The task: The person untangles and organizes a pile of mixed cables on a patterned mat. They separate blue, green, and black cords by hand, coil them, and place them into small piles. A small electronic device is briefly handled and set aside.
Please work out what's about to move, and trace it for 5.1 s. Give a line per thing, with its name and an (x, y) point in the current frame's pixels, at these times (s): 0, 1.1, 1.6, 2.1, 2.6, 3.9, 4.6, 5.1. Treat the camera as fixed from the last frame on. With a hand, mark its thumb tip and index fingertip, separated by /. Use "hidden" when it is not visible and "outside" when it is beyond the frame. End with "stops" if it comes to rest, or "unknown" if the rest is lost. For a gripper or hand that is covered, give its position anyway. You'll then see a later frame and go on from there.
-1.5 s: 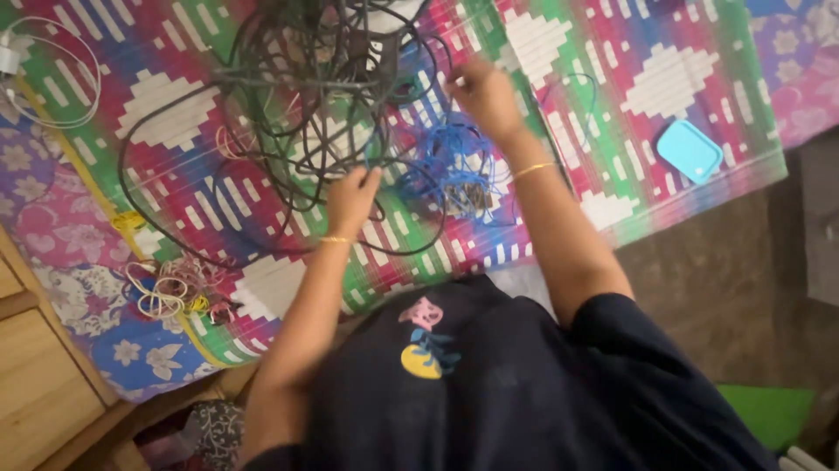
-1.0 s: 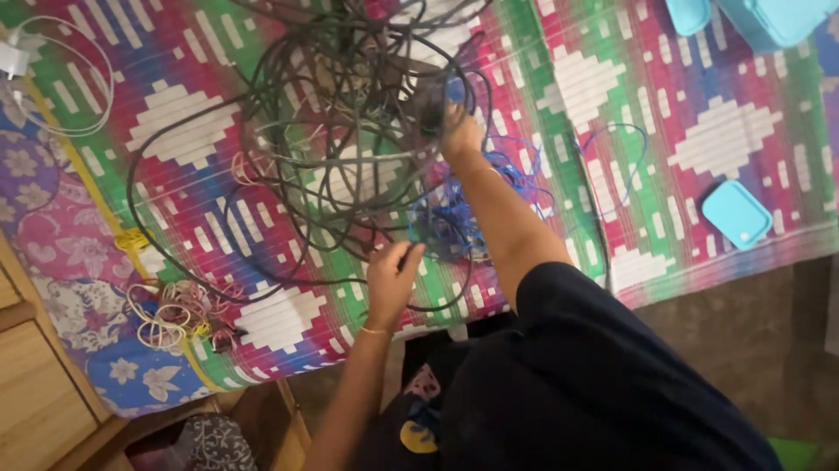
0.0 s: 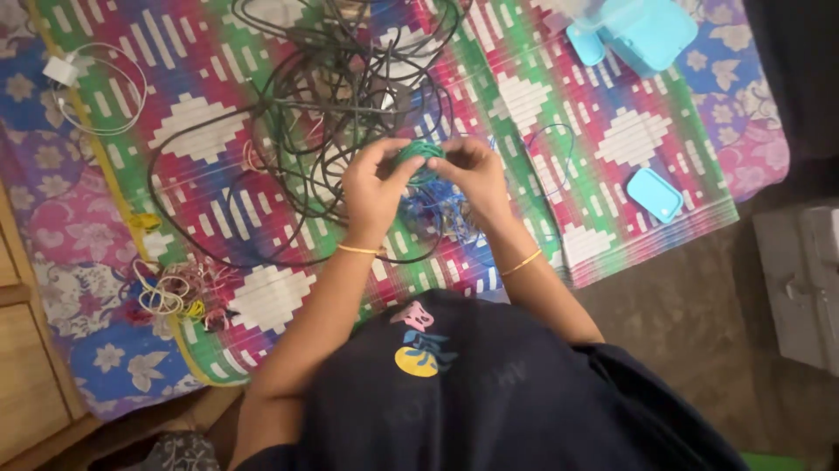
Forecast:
green cable: (419, 154) (425, 190) (405, 175) (447, 192) (452, 193) (456, 190) (444, 218) (452, 193)
left hand: (418, 154)/(406, 134) (413, 178)/(406, 171) (369, 138)/(369, 140) (430, 191)/(422, 151) (434, 190)/(420, 188) (421, 196)/(412, 182) (426, 201)/(427, 160) (453, 212)/(442, 211)
right hand: (432, 166)/(437, 147) (451, 166)/(453, 163) (443, 193)/(450, 168) (441, 191)/(459, 168) (453, 184)/(468, 179) (456, 204)/(496, 163) (464, 203)/(450, 177) (458, 177)/(459, 154)

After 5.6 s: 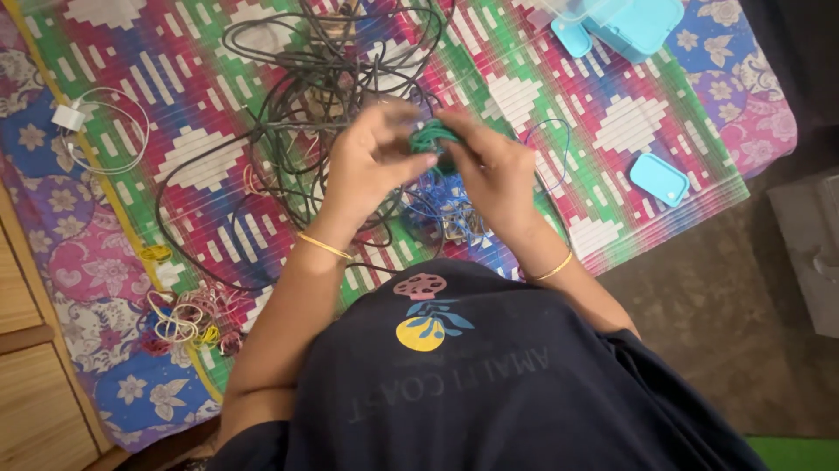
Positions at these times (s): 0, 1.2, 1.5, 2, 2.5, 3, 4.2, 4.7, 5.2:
green cable: (434, 141) (418, 148) (422, 126) (419, 127) (401, 125) (398, 137) (465, 137) (238, 99) (371, 98)
left hand: (426, 156)/(394, 120) (396, 116)/(401, 107) (445, 174)/(446, 149) (424, 155)/(414, 147) (404, 124)/(398, 101) (394, 106)/(371, 103) (427, 148)/(426, 117) (171, 115)/(177, 97) (213, 133)/(217, 131)
right hand: (449, 139)/(448, 108) (428, 142)/(425, 120) (429, 125)/(429, 114) (435, 131)/(438, 106) (427, 149)/(409, 101) (410, 156)/(413, 135) (452, 124)/(450, 104) (646, 85)/(650, 77) (629, 75)/(622, 76)

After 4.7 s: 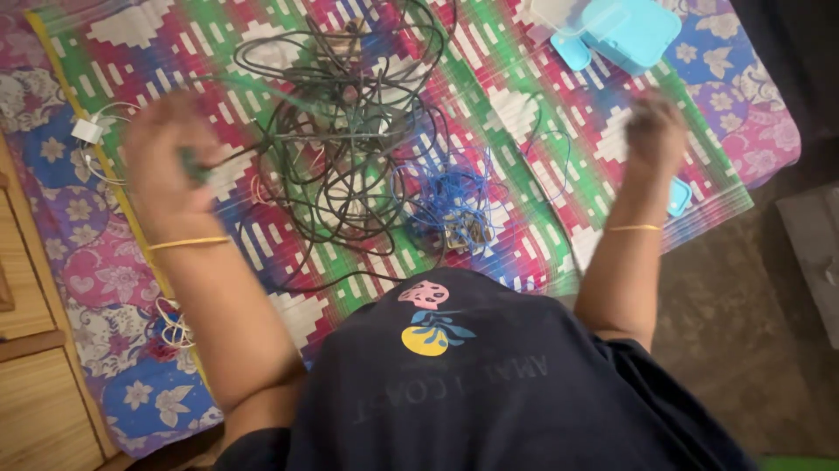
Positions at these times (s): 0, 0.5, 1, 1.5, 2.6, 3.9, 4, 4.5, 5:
green cable: (249, 111) (376, 109) (532, 106) (444, 143) (391, 146) (431, 157) (435, 162) (466, 126) (410, 154)
left hand: (186, 126)/(193, 109) (225, 145)/(229, 144) (480, 147)/(485, 127) (424, 135)/(417, 147) (346, 94)/(345, 115) (422, 149)/(412, 155) (420, 152)/(414, 154) (455, 158)/(447, 165) (423, 159)/(414, 150)
right hand: (645, 96)/(648, 89) (626, 86)/(619, 87) (538, 83)/(536, 79) (509, 143)/(501, 127) (419, 191)/(426, 207) (455, 155)/(448, 168) (455, 186)/(450, 203) (504, 88)/(476, 80) (435, 155)/(433, 153)

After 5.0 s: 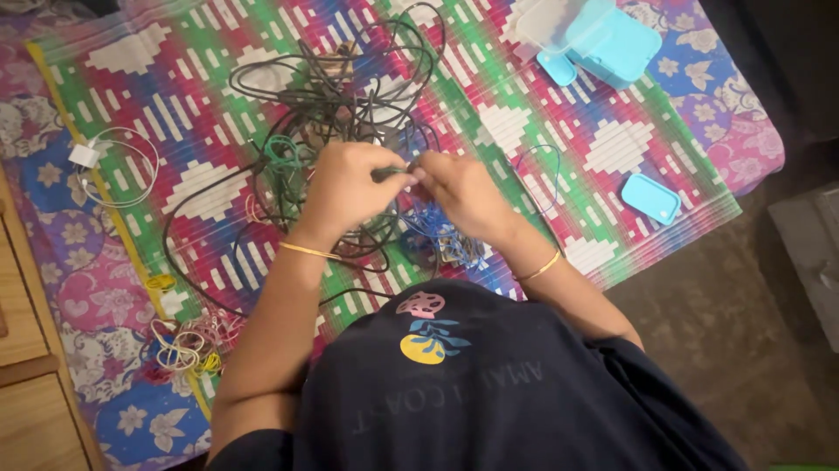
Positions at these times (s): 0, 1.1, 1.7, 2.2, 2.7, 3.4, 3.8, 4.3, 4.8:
green cable: (399, 170) (421, 131) (415, 151) (420, 152) (471, 122) (431, 166) (466, 89) (397, 176) (434, 62)
left hand: (411, 174)/(402, 166) (421, 148)/(423, 134) (415, 161)/(403, 139) (376, 117)/(376, 126) (412, 124)/(412, 146) (408, 144)/(395, 136) (434, 166)/(432, 169) (378, 169)/(350, 159) (399, 162)/(403, 165)
right hand: (424, 170)/(421, 168) (443, 121)/(434, 93) (434, 166)/(445, 186) (449, 170)/(426, 175) (472, 157)/(448, 168) (437, 152)/(431, 180) (468, 92)/(431, 73) (410, 164)/(401, 177) (415, 91)/(386, 62)

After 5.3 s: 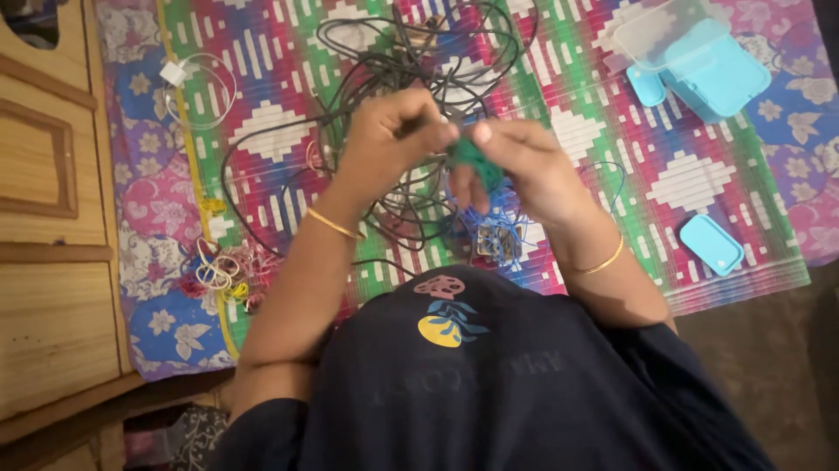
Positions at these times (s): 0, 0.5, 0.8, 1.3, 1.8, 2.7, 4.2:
green cable: (476, 162) (554, 58) (478, 167) (527, 119) (522, 123) (510, 131) (490, 152)
left hand: (460, 148)/(436, 148) (490, 157)/(476, 157) (449, 177)/(442, 164) (425, 184)/(407, 187) (337, 154)/(329, 177) (465, 93)/(459, 80) (464, 112)/(465, 101)
right hand: (484, 130)/(457, 179) (575, 66)/(599, 2) (468, 172)/(480, 184) (507, 119)/(527, 145) (826, 107)/(830, 114) (516, 101)/(501, 140) (501, 152)/(480, 161)

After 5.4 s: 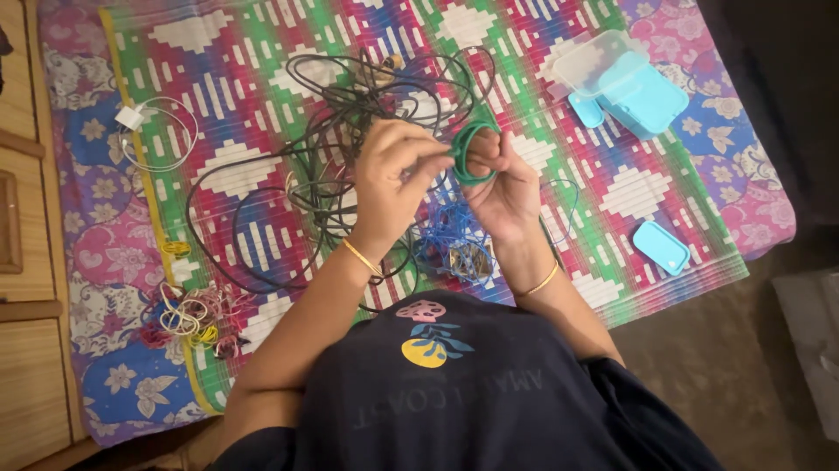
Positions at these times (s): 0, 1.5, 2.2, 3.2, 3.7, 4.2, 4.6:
green cable: (476, 152) (478, 155) (452, 159) (305, 246) (215, 318) (86, 349) (86, 349)
left hand: (447, 155)/(440, 143) (478, 193)/(461, 178) (453, 179)/(442, 154) (320, 247)/(302, 247) (244, 317)/(218, 317) (223, 372)/(202, 357) (230, 349)/(217, 332)
right hand: (511, 133)/(502, 142) (525, 123)/(489, 132) (452, 177)/(458, 149) (344, 271)/(324, 234) (256, 329)/(231, 301) (221, 358)/(198, 336) (219, 358)/(195, 341)

